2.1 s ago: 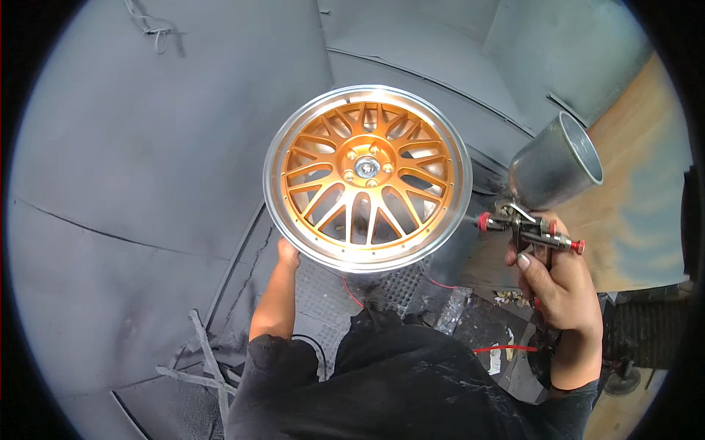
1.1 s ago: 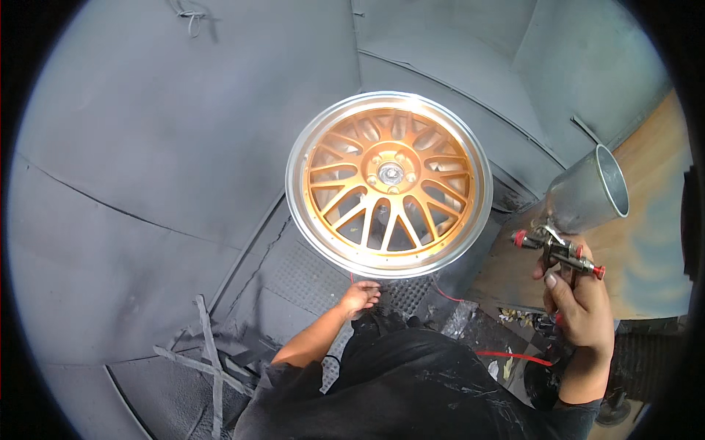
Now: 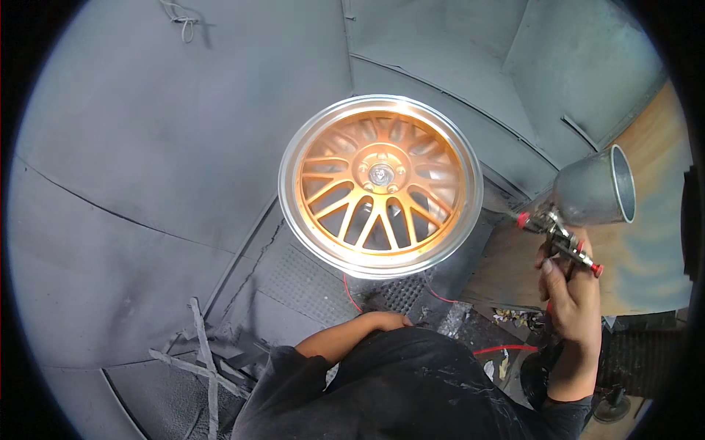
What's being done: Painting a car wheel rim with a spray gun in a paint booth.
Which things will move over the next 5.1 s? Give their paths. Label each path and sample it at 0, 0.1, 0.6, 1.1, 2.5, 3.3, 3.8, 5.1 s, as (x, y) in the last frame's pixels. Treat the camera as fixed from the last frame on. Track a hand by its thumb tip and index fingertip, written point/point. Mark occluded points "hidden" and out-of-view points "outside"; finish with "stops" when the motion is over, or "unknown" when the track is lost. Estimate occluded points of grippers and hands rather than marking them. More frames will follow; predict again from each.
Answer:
gold and silver wheel rim: (380, 177) (381, 177) (378, 178) (378, 178) (391, 175) (386, 178) (371, 175) (366, 170)
spray gun with metal cup: (564, 225) (574, 223) (512, 276) (533, 151) (473, 225) (548, 165) (538, 301) (565, 263)
left hand: (410, 335)/(412, 330) (399, 331)/(400, 326) (354, 285)/(353, 286) (347, 283)/(348, 274) (398, 276)/(398, 277) (406, 276)/(412, 276) (396, 271)/(401, 275) (259, 235)/(280, 225)
right hand: (549, 268)/(553, 236) (557, 259)/(563, 229) (503, 314)/(500, 283) (520, 184)/(520, 182) (471, 267)/(464, 240) (536, 192)/(538, 175) (527, 326)/(528, 302) (551, 281)/(557, 263)

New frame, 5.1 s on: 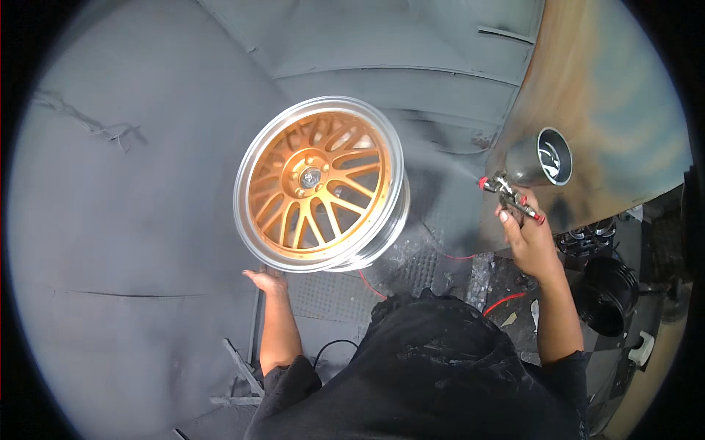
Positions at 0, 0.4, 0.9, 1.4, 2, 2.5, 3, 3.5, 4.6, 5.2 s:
gold and silver wheel rim: (314, 180) (304, 181) (303, 182) (308, 183) (324, 182) (322, 182) (323, 185) (323, 186) (327, 187) (331, 188)
spray gun with metal cup: (514, 189) (465, 277) (514, 219) (522, 186) (391, 200) (377, 198) (440, 177) (398, 183) (438, 185) (449, 194)
left hand: (247, 273)/(264, 257) (365, 305)/(366, 305) (382, 314)/(381, 312) (354, 273)/(358, 271) (297, 262)/(301, 258) (308, 265)/(314, 259) (336, 275)/(344, 272) (328, 276)/(335, 273) (329, 275)/(336, 270) (307, 271)/(314, 264)
right hand: (504, 217)/(506, 194) (468, 302)/(459, 280) (510, 244)/(507, 225) (513, 215)/(511, 193) (392, 244)/(384, 212) (373, 242)/(371, 217) (434, 214)/(434, 193) (398, 219)/(395, 195) (436, 217)/(437, 193) (445, 225)/(443, 202)

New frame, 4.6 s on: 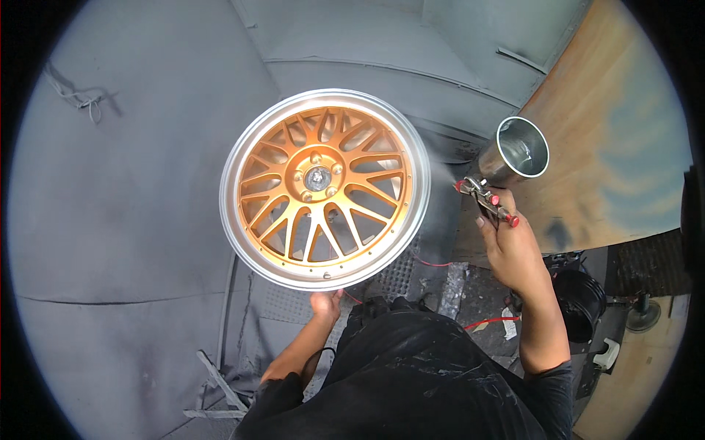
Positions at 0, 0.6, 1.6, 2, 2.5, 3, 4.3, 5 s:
spray gun with metal cup: (489, 190) (497, 200) (492, 224) (505, 214) (498, 210) (471, 217) (475, 244) (505, 223)
left hand: (317, 278)/(323, 273) (292, 273)/(298, 266) (293, 272)/(300, 265) (337, 284)/(347, 280) (307, 273)/(314, 268) (322, 275)/(332, 270) (302, 272)/(307, 268) (313, 275)/(321, 272)
right hand: (484, 222)/(488, 198) (489, 231)/(490, 207) (486, 260)/(485, 231) (499, 243)/(504, 216) (490, 240)/(496, 214) (466, 254)/(466, 227) (468, 274)/(467, 248) (502, 248)/(502, 224)

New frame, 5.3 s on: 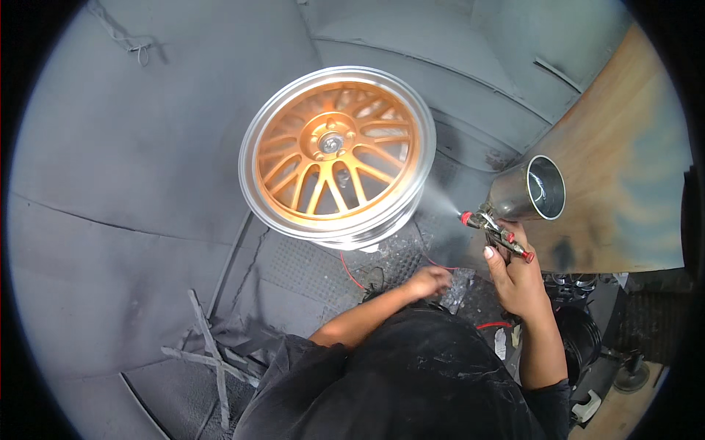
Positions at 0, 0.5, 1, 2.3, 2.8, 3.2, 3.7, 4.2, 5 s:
spray gun with metal cup: (500, 222) (499, 226) (508, 207) (486, 241) (489, 243) (522, 221) (516, 216) (519, 183) (521, 174)
left hand: (442, 275)/(447, 274) (331, 254)/(336, 257) (316, 237)/(327, 238) (379, 305)/(373, 295) (347, 255)/(354, 255) (389, 250)/(400, 256) (393, 244)/(406, 248) (301, 242)/(310, 241) unknown
right hand: (489, 249)/(496, 222) (485, 255)/(492, 231) (497, 237)/(500, 211) (476, 269)/(474, 247) (473, 266)/(478, 241) (498, 247)/(506, 215) (503, 253)/(506, 235) (506, 221)/(510, 201) (508, 209)/(509, 186)

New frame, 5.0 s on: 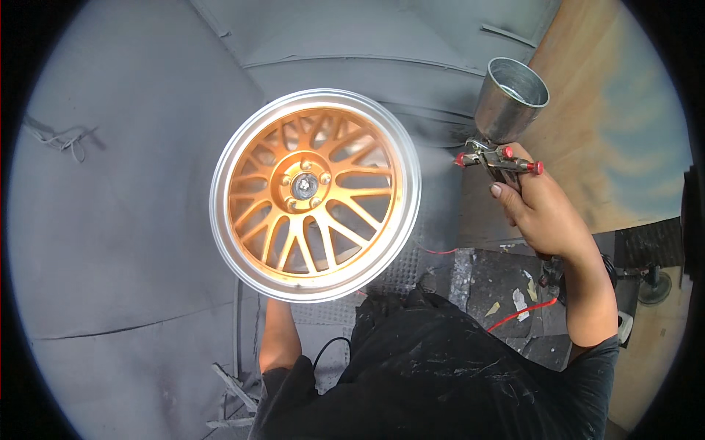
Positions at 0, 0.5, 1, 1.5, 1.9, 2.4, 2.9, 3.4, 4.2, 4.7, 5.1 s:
gold and silver wheel rim: hidden hidden hidden (301, 182) (307, 180) (316, 179) stops
spray gun with metal cup: (500, 151) (494, 145) (500, 139) (510, 185) (474, 189) (380, 160) (386, 165) (391, 163) (381, 176) (387, 166) (383, 156)
right hand: (499, 188)/(492, 165) (495, 181)/(492, 159) (496, 175)/(496, 155) (499, 211)/(496, 187) (472, 222)/(463, 196) (393, 201)/(385, 184) (389, 201)/(378, 180) (399, 201)/(389, 171) (393, 212)/(380, 189) (396, 200)/(385, 175) (390, 197)/(377, 174)

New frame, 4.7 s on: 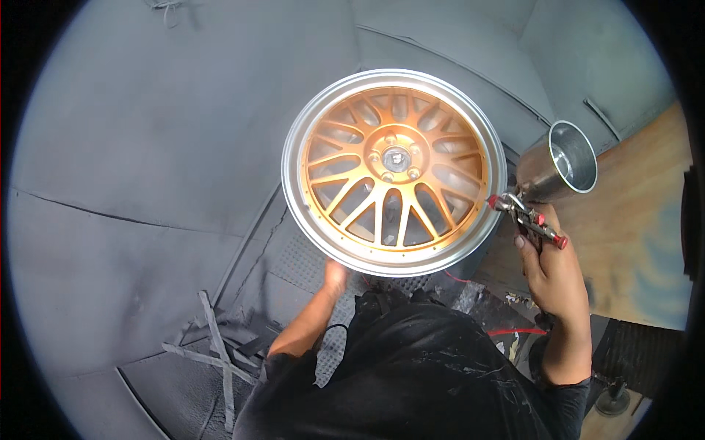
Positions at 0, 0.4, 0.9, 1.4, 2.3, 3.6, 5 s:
spray gun with metal cup: (531, 207) (534, 198) (524, 227) (543, 258) (537, 271) (553, 252) (558, 246)
left hand: (343, 247)/(350, 245) (406, 298)/(410, 298) (383, 277)/(385, 275) (367, 270)/(368, 264) (347, 244)/(352, 241) (382, 271)/(384, 266) (354, 258)/(357, 254)
right hand: (524, 238)/(526, 214) (523, 234)/(521, 209) (513, 263)/(512, 236) (531, 283)/(534, 263) (526, 294)/(532, 274) (543, 272)/(547, 252) (545, 265)/(551, 248)

